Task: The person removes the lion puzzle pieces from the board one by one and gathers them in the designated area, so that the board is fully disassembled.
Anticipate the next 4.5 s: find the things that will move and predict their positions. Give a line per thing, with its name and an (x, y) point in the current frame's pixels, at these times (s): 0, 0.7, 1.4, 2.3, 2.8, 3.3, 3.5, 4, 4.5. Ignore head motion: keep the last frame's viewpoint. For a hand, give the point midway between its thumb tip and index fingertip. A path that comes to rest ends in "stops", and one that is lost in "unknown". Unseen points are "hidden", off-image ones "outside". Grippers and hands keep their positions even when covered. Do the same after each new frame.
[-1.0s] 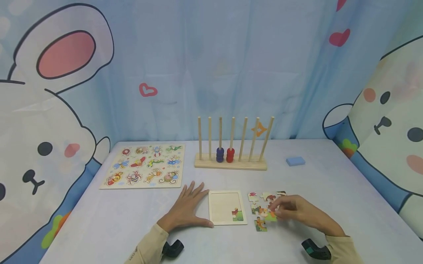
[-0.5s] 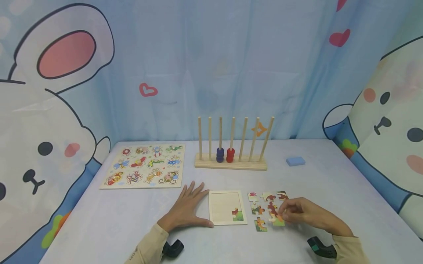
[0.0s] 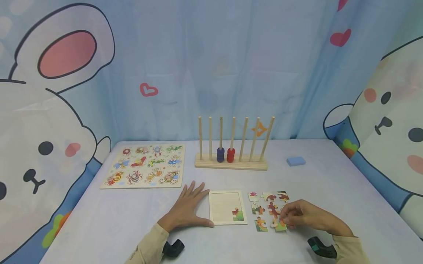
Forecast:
right hand: (292, 217) (292, 218) (286, 212) (249, 212) stops

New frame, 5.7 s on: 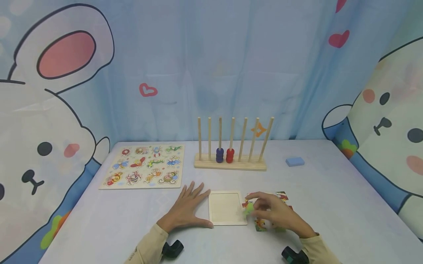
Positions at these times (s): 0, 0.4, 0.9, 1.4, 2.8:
green and red corner puzzle piece: (248, 208) (259, 207) (272, 209) (283, 211) hidden
right hand: (258, 204) (268, 202) (279, 204) (291, 206) unknown

